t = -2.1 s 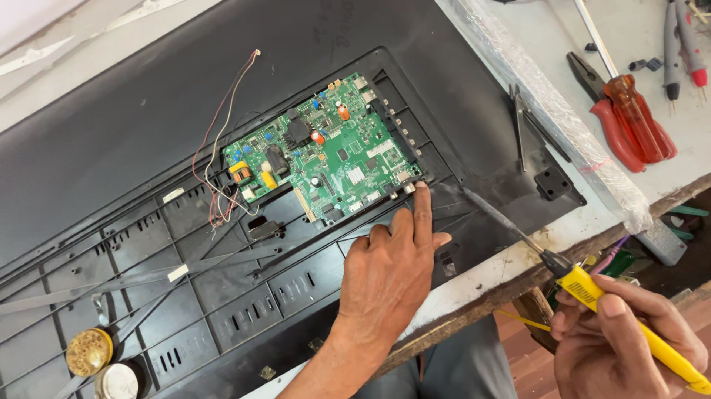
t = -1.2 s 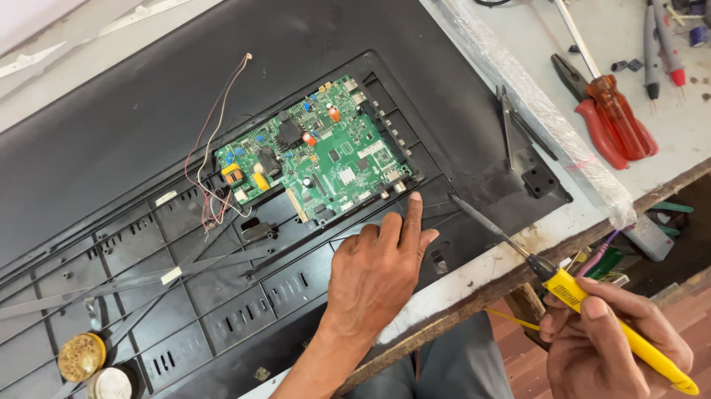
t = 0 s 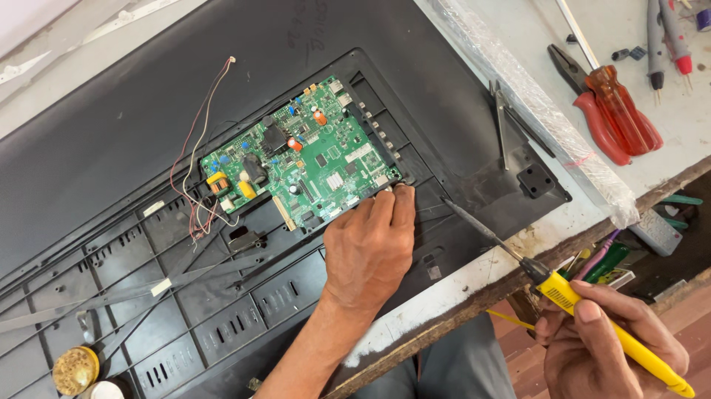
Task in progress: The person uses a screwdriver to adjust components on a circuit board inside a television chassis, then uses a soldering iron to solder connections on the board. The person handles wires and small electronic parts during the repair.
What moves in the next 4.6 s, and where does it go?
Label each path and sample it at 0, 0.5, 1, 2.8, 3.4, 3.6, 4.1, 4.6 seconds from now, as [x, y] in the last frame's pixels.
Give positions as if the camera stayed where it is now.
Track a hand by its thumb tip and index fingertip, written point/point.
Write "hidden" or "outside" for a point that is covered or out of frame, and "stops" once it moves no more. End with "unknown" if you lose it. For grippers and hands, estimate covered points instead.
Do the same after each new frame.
yellow soldering iron: [558, 289] [591, 295] [664, 382] hidden hidden hidden hidden hidden
round tin of brown flux: [76, 370] [76, 370] [76, 370] [76, 370] [76, 370] [76, 370] [76, 370] [304, 222]
round silver tin lid: [107, 392] [107, 392] [107, 392] [107, 392] [107, 392] [107, 392] [63, 369] outside
left hand: [405, 204]/[399, 190] [431, 239]/[401, 241] [390, 266]/[396, 236] [317, 353]/[310, 346] outside outside outside outside
right hand: [589, 307]/[570, 307] [622, 305]/[607, 294] [682, 366]/[658, 352] unknown

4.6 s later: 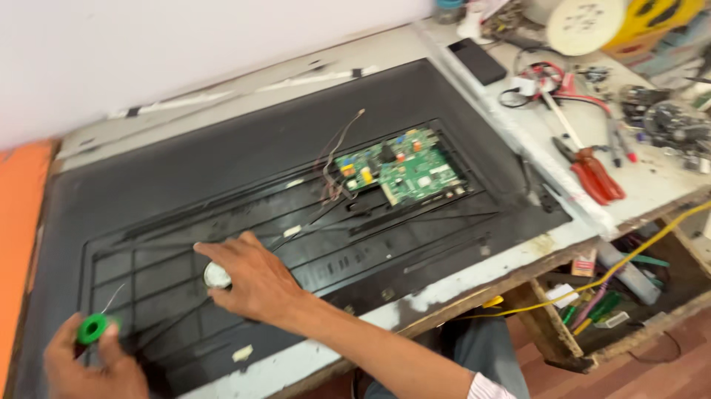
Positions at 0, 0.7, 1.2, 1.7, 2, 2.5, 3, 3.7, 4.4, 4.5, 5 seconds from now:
green solder spool: [92, 329] [546, 105] [552, 120] [547, 111] [548, 127] stops
round tin of brown flux: [409, 195] [609, 115] hidden hidden hidden hidden hidden hidden hidden hidden hidden
round silver tin lid: [218, 275] [609, 112] [580, 121] stops
red and white wire with connector: [333, 150] [333, 150] [333, 150] [333, 150] [333, 150] [333, 150] [333, 150] [378, 119] [377, 134] stops
metal tweezers: [526, 180] [526, 180] [526, 180] [535, 144] outside hidden hidden hidden hidden hidden hidden
left hand: [114, 321]/[89, 323] [546, 116]/[553, 96] [548, 120]/[560, 106] [545, 111]/[547, 107] [545, 107]/[555, 91] [382, 131]/[384, 75] [354, 112]/[344, 105] [404, 99]/[405, 98] [408, 105]/[407, 106] stops
right hand: [217, 292]/[201, 243] [601, 117]/[626, 82] [578, 131]/[583, 125] [567, 141]/[561, 134] outside [610, 233]/[603, 218] [547, 247]/[545, 239] [485, 131]/[482, 120] [419, 111]/[417, 107] stops

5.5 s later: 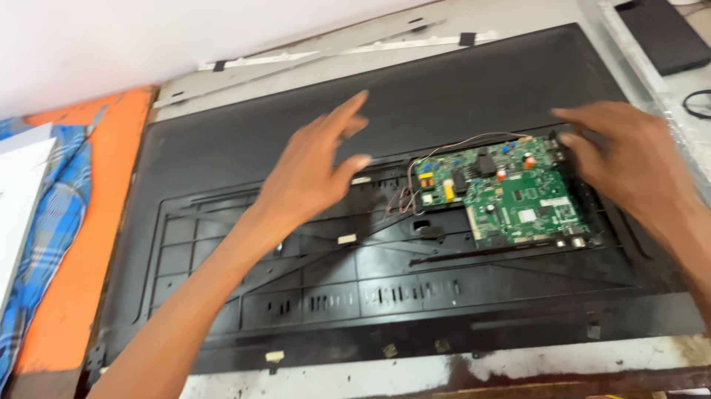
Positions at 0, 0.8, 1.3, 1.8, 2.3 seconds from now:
left hand: [365, 164]/[360, 95] [296, 324]/[289, 292] [407, 245]/[407, 239] [214, 302]/[157, 265] [122, 357]/[93, 362]
right hand: [564, 142]/[560, 118] [508, 307]/[508, 286] [558, 344]/[556, 336] [648, 333]/outside [675, 329]/outside

